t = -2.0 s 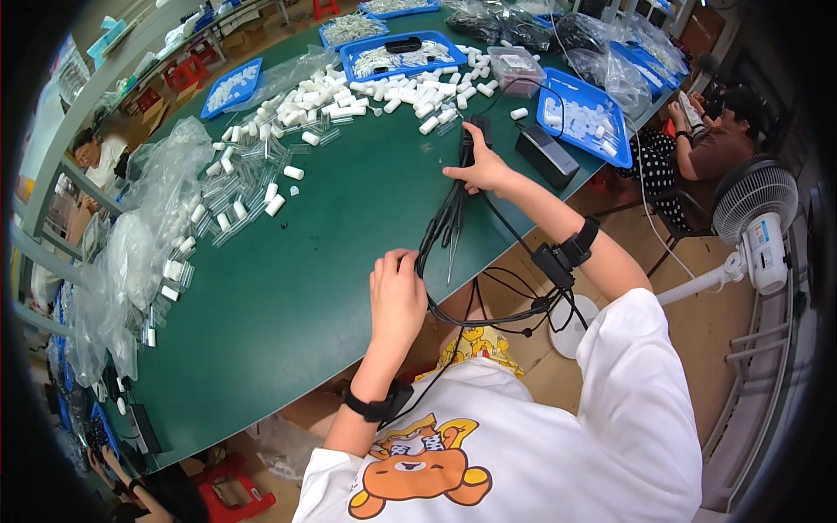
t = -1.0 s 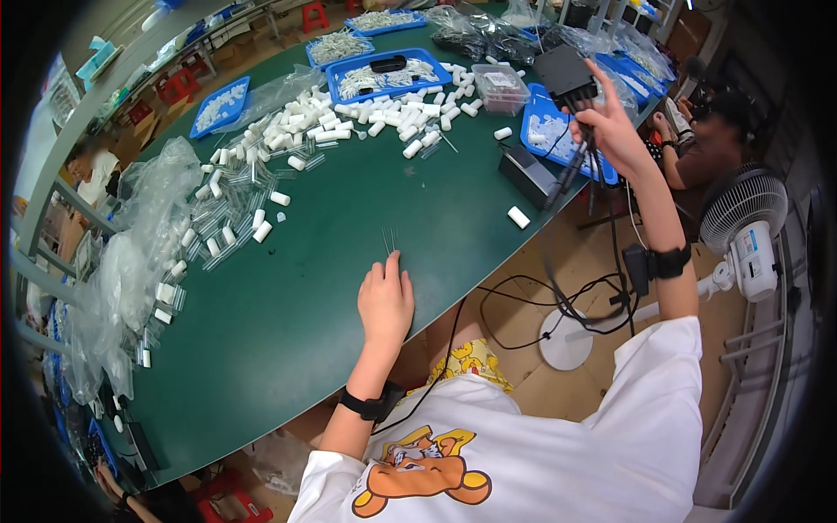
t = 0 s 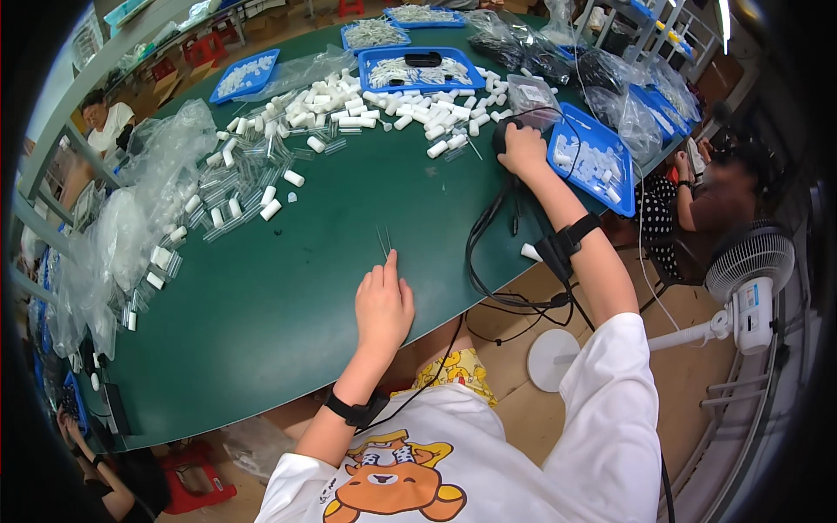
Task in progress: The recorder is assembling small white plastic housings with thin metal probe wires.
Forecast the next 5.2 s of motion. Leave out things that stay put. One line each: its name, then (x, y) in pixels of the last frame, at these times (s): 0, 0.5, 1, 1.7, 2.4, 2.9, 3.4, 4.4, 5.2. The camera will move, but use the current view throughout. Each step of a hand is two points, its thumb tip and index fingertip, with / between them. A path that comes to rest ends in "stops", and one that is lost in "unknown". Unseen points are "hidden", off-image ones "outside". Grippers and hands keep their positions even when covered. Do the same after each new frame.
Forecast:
metal tweezers: (386, 243) (351, 257) stops
lidded clear box with label: (534, 99) (534, 99) (534, 99) (534, 99) (534, 99) (534, 99) (534, 99) (532, 93) (283, 264)
open clear tub of wired parts: (532, 111) (532, 111) (532, 111) hidden hidden hidden hidden (530, 99) (289, 282)
left hand: (400, 282)/(394, 256) (384, 278)/(371, 257) (410, 285)/(406, 267) (413, 287)/(410, 273) (418, 292)/(415, 279) (417, 286)/(412, 274) (442, 301)/(436, 267) (456, 317)/(453, 271) (310, 329)/(234, 276)
right hand: (509, 151)/(511, 132) (469, 137)/(478, 136) (455, 137)/(469, 137) (457, 121)/(457, 105) (405, 89)/(409, 87) (387, 15)/(398, 18) outside/(314, 3) (517, 110)/(550, 95) (382, 289)/(293, 207)

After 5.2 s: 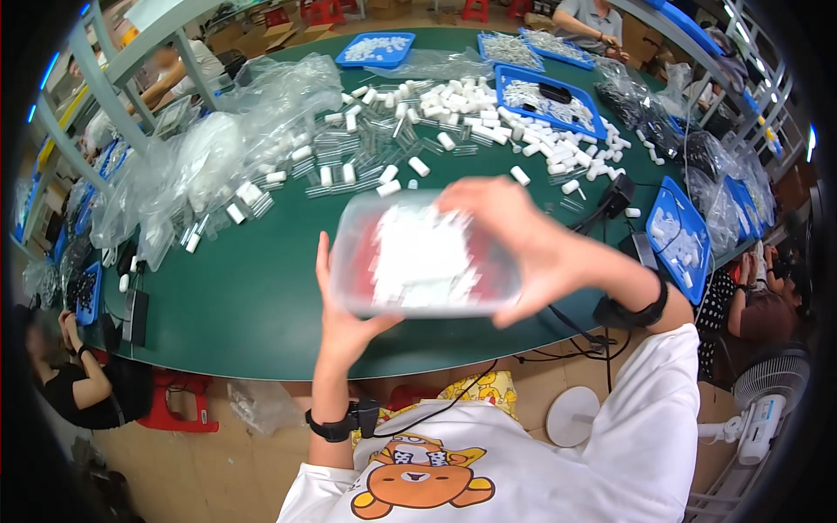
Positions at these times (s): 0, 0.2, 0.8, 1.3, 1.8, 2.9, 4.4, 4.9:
lidded clear box with label: (425, 254) (357, 319) (337, 333) (375, 298) (481, 204) (497, 183) stops
open clear tub of wired parts: (421, 272) (357, 329) (336, 343) (373, 346) (360, 326) (393, 298) stops
white connector with thin wires: hidden hidden hidden hidden hidden hidden (378, 312) (392, 333)
left hand: (406, 320)/(343, 243) (357, 363)/(322, 296) (332, 372)/(286, 301) (361, 375)/(312, 297) (354, 370)/(298, 292) (390, 347)/(354, 293) (364, 329)/(362, 296) (381, 326)/(382, 316)
right hand: (505, 305)/(456, 203) (425, 365)/(363, 276) (400, 399)/(350, 264) (429, 351)/(418, 247) (481, 225)/(503, 188) (428, 324)/(424, 310) (392, 320)/(389, 300) (396, 333)/(393, 316)

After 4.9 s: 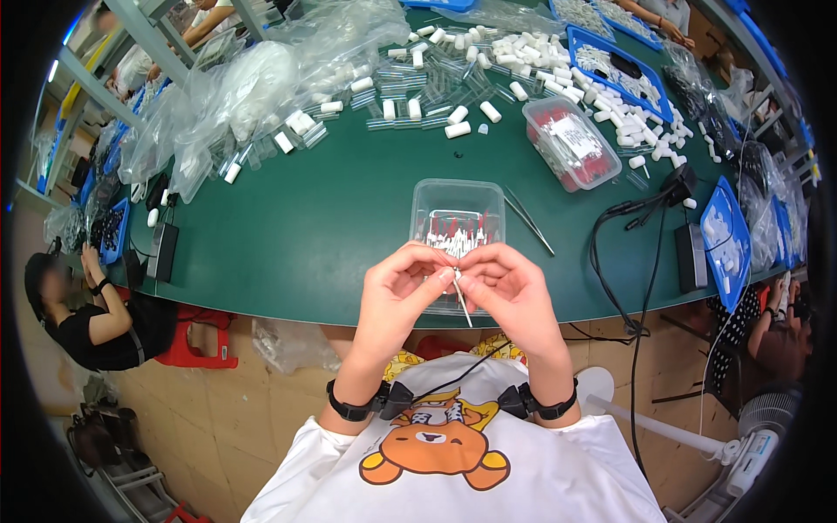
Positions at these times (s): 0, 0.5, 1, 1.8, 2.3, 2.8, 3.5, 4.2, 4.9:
white connector with thin wires: (459, 285) (493, 297) (492, 295) (324, 260) (327, 271) (332, 274) (333, 282) (341, 286) (351, 285)
left hand: (448, 275)/(451, 265) (480, 290)/(482, 280) (468, 288)/(469, 282) (318, 250)/(323, 252) (320, 255)/(322, 256) (323, 257)/(327, 260) (323, 264)/(327, 268) (331, 261)/(331, 264) (335, 263)/(338, 269)
right hand: (463, 285)/(461, 266) (498, 311)/(506, 291) (513, 310)/(516, 295) (486, 139)/(477, 124) (529, 83)/(533, 84) (578, 122)/(578, 121) (596, 56)/(599, 63) (570, 17)/(577, 26) (477, 16)/(477, 20)

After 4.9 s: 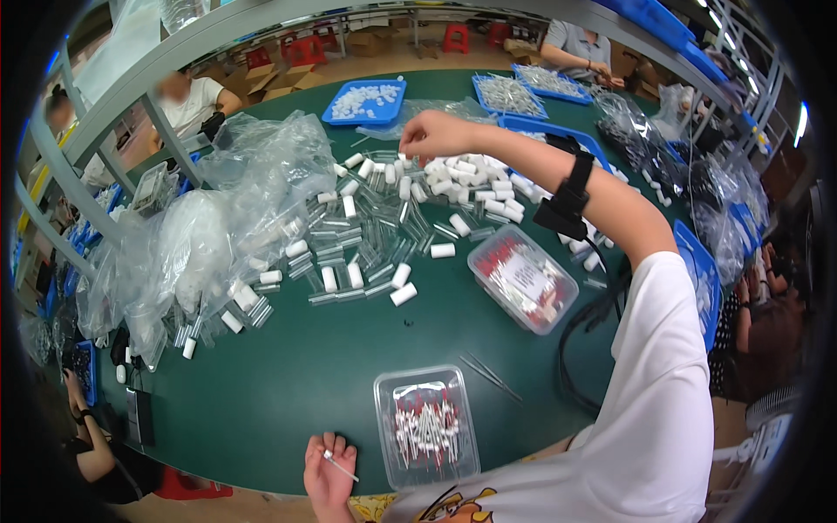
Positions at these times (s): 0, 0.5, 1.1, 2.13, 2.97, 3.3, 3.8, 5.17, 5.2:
open clear tub of wired parts: (426, 426) (426, 426) (426, 426) (426, 426) (426, 426) (426, 426) (426, 426) (221, 483) (218, 484)
blue tray of translucent discs: (698, 281) (698, 281) (698, 281) (698, 281) (698, 281) (695, 281) (730, 277) (418, 445) (410, 443)
white connector with thin wires: (336, 463) (327, 446) (320, 443) (315, 439) (315, 433) (315, 436) (322, 436) (234, 517) (230, 516)
left hand: (316, 447)/(320, 449) (311, 437)/(314, 438) (307, 434)/(311, 436) (305, 430)/(310, 431) (302, 428)/(307, 429) (304, 428)/(309, 430) (309, 429)/(312, 429) (220, 510)/(219, 505) (216, 511)/(214, 507)
right hand: (409, 150)/(410, 152) (453, 389)/(461, 365) (465, 407)/(482, 367) (610, 418)/(628, 408) (697, 367)/(686, 365) (705, 318)/(701, 318) (741, 324)/(739, 316) (541, 433)/(525, 432) (529, 438)/(513, 438)

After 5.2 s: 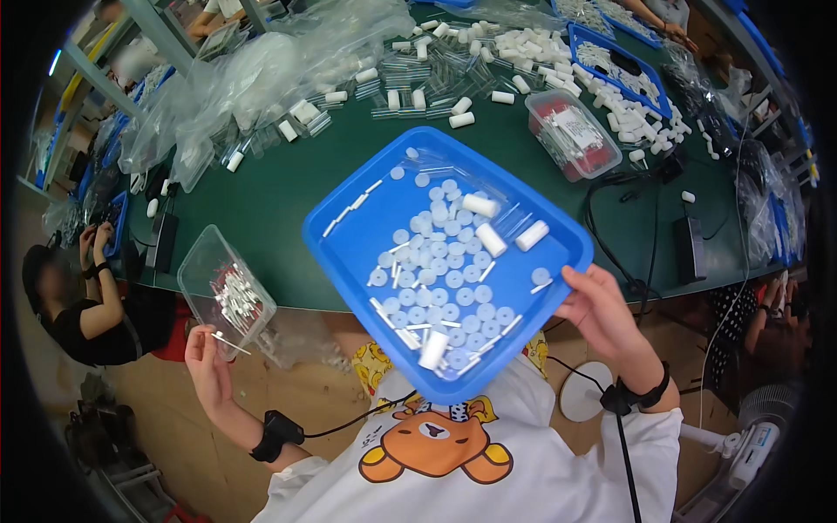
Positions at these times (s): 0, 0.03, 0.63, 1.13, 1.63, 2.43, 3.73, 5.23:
open clear tub of wired parts: (226, 290) (222, 291) (250, 306) (415, 316) (568, 267) (573, 246) stops
blue tray of translucent discs: (447, 263) (439, 262) (454, 227) (431, 223) stops
white connector with thin wires: (226, 341) (222, 340) (248, 370) (387, 387) (561, 320) (586, 352) (607, 323) (576, 334)
left hand: (215, 330)/(215, 325) (209, 332)/(209, 327) (229, 363)/(226, 356) (368, 372)/(360, 367) (546, 299)/(545, 294) (576, 339)/(571, 336) (472, 279)/(476, 266) (513, 343)/(516, 298)
right hand: (574, 268)/(558, 266) (561, 272)/(544, 271) (528, 297)/(502, 304) (526, 294)/(529, 286) (583, 241)/(590, 238) (593, 361)/(592, 339) (603, 326)/(607, 312) (573, 347)/(584, 327)

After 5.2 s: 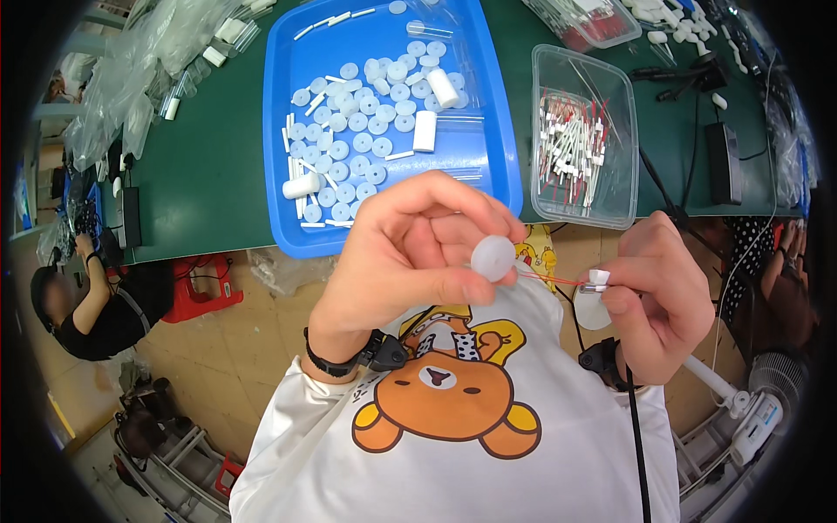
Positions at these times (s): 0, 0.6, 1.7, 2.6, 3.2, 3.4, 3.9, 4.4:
white connector with thin wires: (588, 280) (572, 267) (525, 284) (334, 208) (310, 201) (309, 216) (342, 244) (351, 251)
translucent round disc: (493, 256) (493, 257) (508, 291) (311, 216) (289, 214) (294, 224) (319, 259) (326, 264)
thin white sleeve tube: (399, 156) (399, 156) (399, 156) (399, 156) (399, 156) (395, 159) (401, 207) (422, 225)
left hand: (484, 298)/(487, 222) (493, 305)/(486, 216) (502, 322)/(488, 284) (324, 224)/(302, 200) (292, 219)/(283, 201) (303, 230)/(290, 209) (345, 275)/(309, 240) (354, 282)/(320, 248)
right hand: (583, 299)/(602, 271) (574, 291)/(595, 260) (526, 300)/(527, 279) (618, 422)/(595, 409) (440, 198)/(425, 182) (428, 171)/(422, 159) (430, 212)/(415, 194) (453, 231)/(443, 211)

